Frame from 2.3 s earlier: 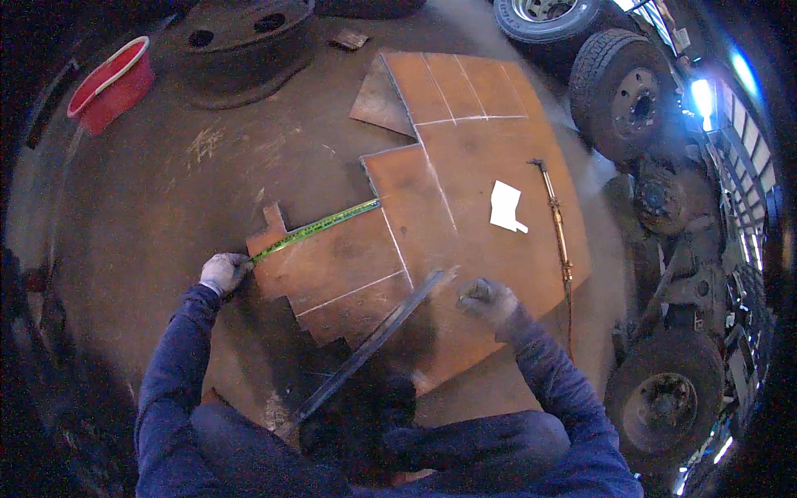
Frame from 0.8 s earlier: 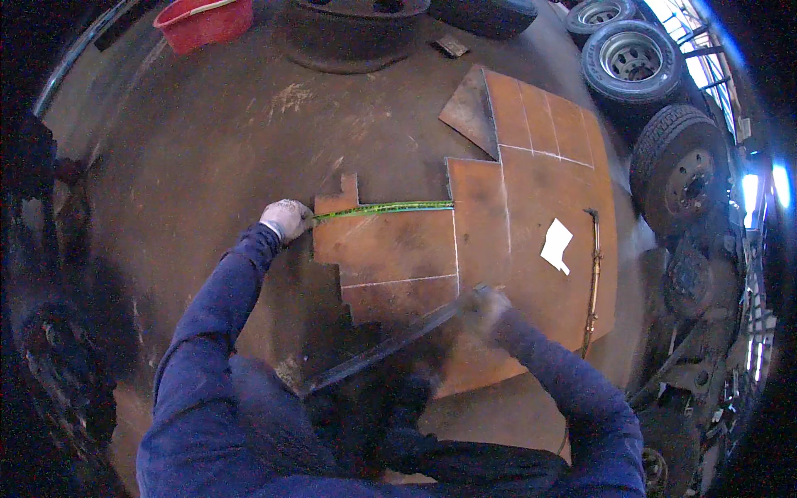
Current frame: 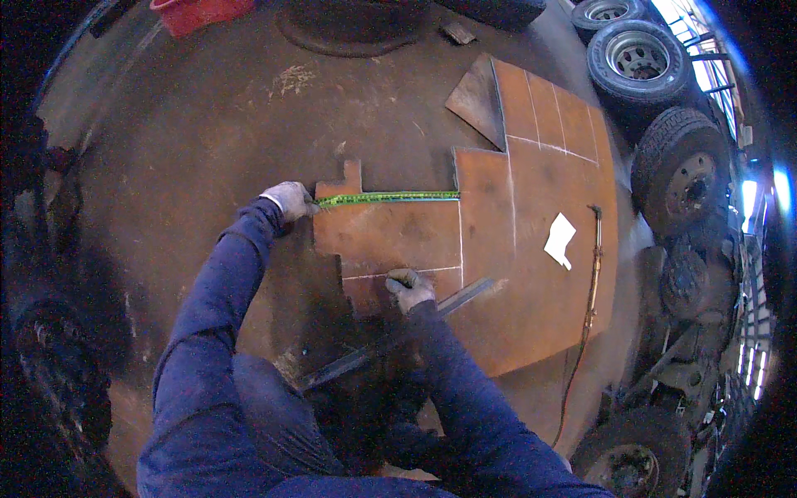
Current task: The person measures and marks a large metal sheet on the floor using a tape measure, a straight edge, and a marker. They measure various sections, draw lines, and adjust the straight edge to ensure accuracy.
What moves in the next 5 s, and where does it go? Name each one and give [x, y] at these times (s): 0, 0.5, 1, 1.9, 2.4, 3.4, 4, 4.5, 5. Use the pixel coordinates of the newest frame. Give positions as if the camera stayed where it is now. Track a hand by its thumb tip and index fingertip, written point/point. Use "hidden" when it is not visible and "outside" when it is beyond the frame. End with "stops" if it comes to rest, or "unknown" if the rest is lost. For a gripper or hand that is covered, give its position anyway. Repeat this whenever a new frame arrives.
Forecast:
tape measure with green blade: [376, 197] [376, 201] [374, 203] [372, 202] [369, 202] [343, 205] [357, 203] [376, 202] [389, 256]
small white chalk marker: [390, 283] [409, 264] [388, 216] [382, 203] hidden hidden [366, 196] [380, 278] [351, 310]
left hand: [316, 210]/[304, 209] [315, 209]/[303, 203] [311, 207]/[304, 202] [324, 210]/[301, 214] [321, 207]/[303, 208] [316, 208]/[306, 205] [320, 205]/[305, 203] [320, 206]/[305, 203] [319, 262]/[305, 271]
right hand: [390, 282]/[392, 277] [407, 265]/[409, 262] [389, 218]/[393, 215] [386, 219]/[385, 200] [385, 210]/[382, 199] [351, 191]/[352, 189] [367, 201]/[373, 199] [380, 278]/[383, 275] [352, 310]/[353, 306]

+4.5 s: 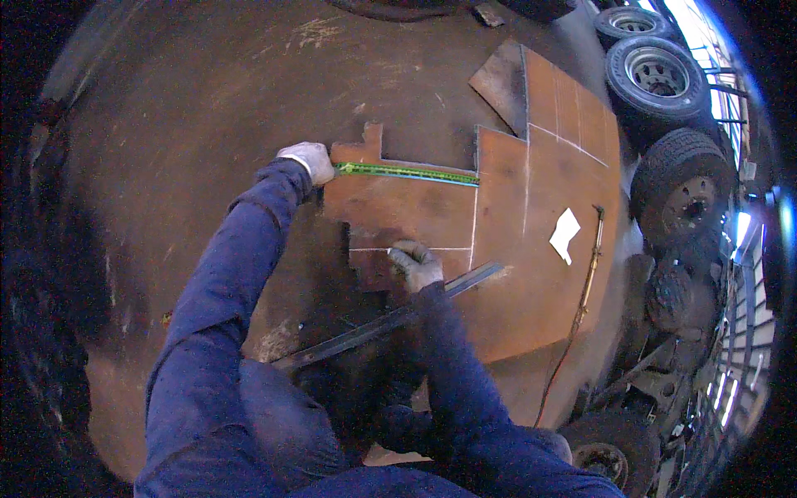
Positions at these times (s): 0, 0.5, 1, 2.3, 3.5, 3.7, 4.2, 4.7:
tape measure with green blade: [394, 172] [404, 229] [392, 251] [399, 245] [400, 249] [364, 251] [352, 251] [350, 251]
small white chalk marker: [390, 251] [362, 285] [350, 287] [355, 280] [371, 266] [372, 236] [357, 242] hidden
left hand: [334, 169]/[316, 165] [329, 230]/[313, 238] [330, 255]/[311, 263] [337, 257]/[330, 263] [337, 254]/[330, 262] [338, 254]/[334, 262] stops
right hand: [390, 252]/[392, 249] [364, 285]/[363, 281] [351, 289]/[351, 283] [357, 281]/[359, 275] [370, 266]/[375, 260] [372, 238]/[375, 233] [358, 241]/[359, 238] [361, 239]/[361, 238]

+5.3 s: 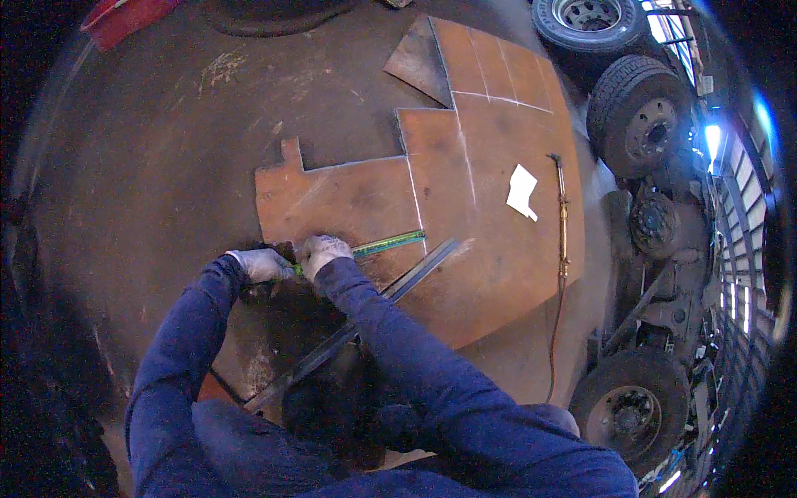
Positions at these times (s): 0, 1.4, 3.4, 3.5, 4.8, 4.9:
tape measure with green blade: [361, 251] [223, 292] hidden hidden hidden hidden
long steel straight edge: [349, 331] [360, 321] [297, 253] [297, 253] [282, 187] [281, 185]
left hand: [291, 277]/[291, 283] [237, 308]/[216, 284] [293, 227]/[281, 231] [293, 226]/[281, 230] [286, 202]/[271, 196] [285, 193]/[273, 185]
right hand: [305, 258]/[304, 254] [354, 312]/[356, 304] [330, 353]/[334, 345] [331, 351]/[334, 346] [315, 277]/[318, 271] [320, 285]/[322, 278]

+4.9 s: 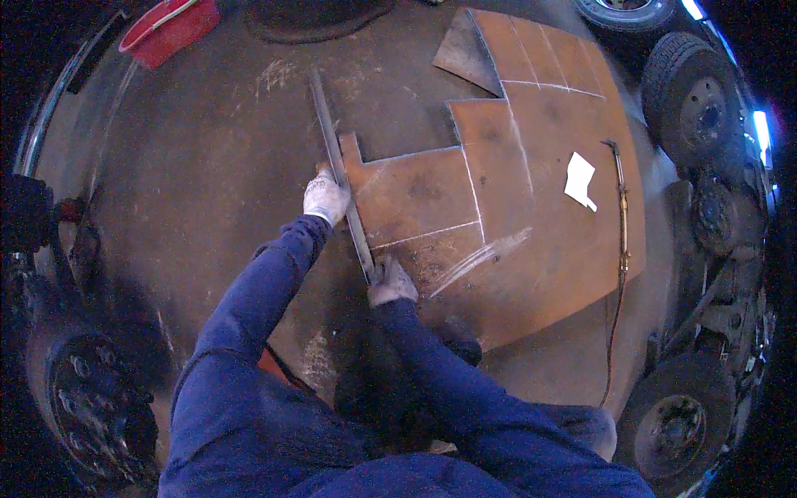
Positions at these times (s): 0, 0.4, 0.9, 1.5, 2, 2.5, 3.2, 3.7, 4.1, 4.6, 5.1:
small white chalk marker: hidden hidden hidden hidden hidden hidden hidden hidden [357, 176] [362, 211] [368, 245]
left hand: [344, 181]/[333, 175] [339, 170]/[327, 168] [337, 167]/[326, 163] [334, 162]/[326, 163] [334, 159]/[325, 154] [335, 159]/[325, 153] [350, 204]/[323, 154] [347, 215]/[321, 157] stops
right hand: [378, 270]/[381, 264] [363, 305]/[367, 297] [363, 299]/[367, 284] [365, 298]/[367, 284] [365, 296]/[368, 283] [363, 296]/[366, 284] [364, 295]/[367, 280] [373, 276]/[373, 268] [361, 173]/[369, 170] [347, 160]/[363, 161] [365, 244]/[379, 241]

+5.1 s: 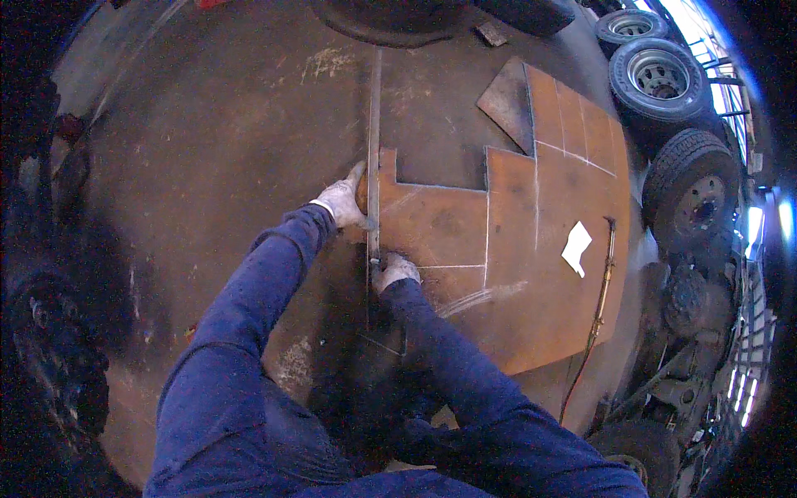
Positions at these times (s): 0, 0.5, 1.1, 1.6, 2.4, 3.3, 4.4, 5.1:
long steel straight edge: [374, 182] [375, 180] [370, 182] [373, 182] [372, 180] [337, 110] [418, 212] [410, 219]
small white chalk marker: [375, 263] [380, 248] [385, 211] [394, 230] [408, 263] hidden hidden hidden
left hand: [371, 227]/[359, 164] [373, 228]/[361, 162] [368, 226]/[358, 162] [372, 228]/[360, 165] [371, 229]/[359, 165] [341, 111]/[336, 110] [427, 209]/[430, 206] [359, 231]/[357, 205]
right hand: [374, 262]/[386, 261] [378, 264]/[376, 252] [389, 210]/[395, 205] [379, 175]/[385, 174] [412, 263]/[420, 257] [589, 322]/[586, 321] [488, 236]/[489, 216] [466, 233]/[459, 217]

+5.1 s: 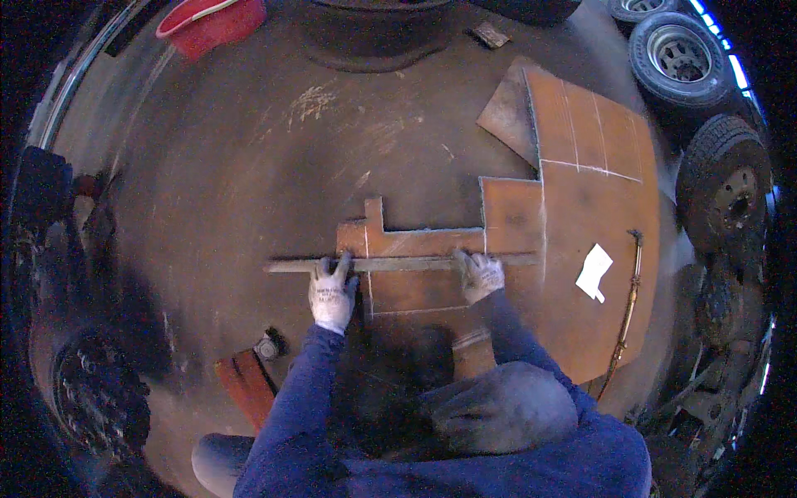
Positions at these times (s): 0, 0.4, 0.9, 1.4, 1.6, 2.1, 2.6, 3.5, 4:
long steel straight edge: [403, 263] [404, 245] [410, 243] [411, 240] [409, 240] [407, 239] [406, 239] [393, 236] [394, 237]
left hand: [353, 280]/[348, 256] [346, 258]/[350, 245] [350, 256]/[349, 242] [351, 257]/[354, 241] [350, 258]/[351, 242] [353, 258]/[356, 241] [351, 259]/[357, 240] [359, 255]/[362, 240] [359, 254]/[362, 242]
right hand: [466, 270]/[457, 255] [472, 243]/[460, 230] [508, 262]/[500, 243] [505, 255]/[498, 237] [505, 253]/[498, 237] [504, 246]/[499, 236] [504, 251]/[498, 235] [371, 225]/[368, 220] [387, 230]/[392, 231]

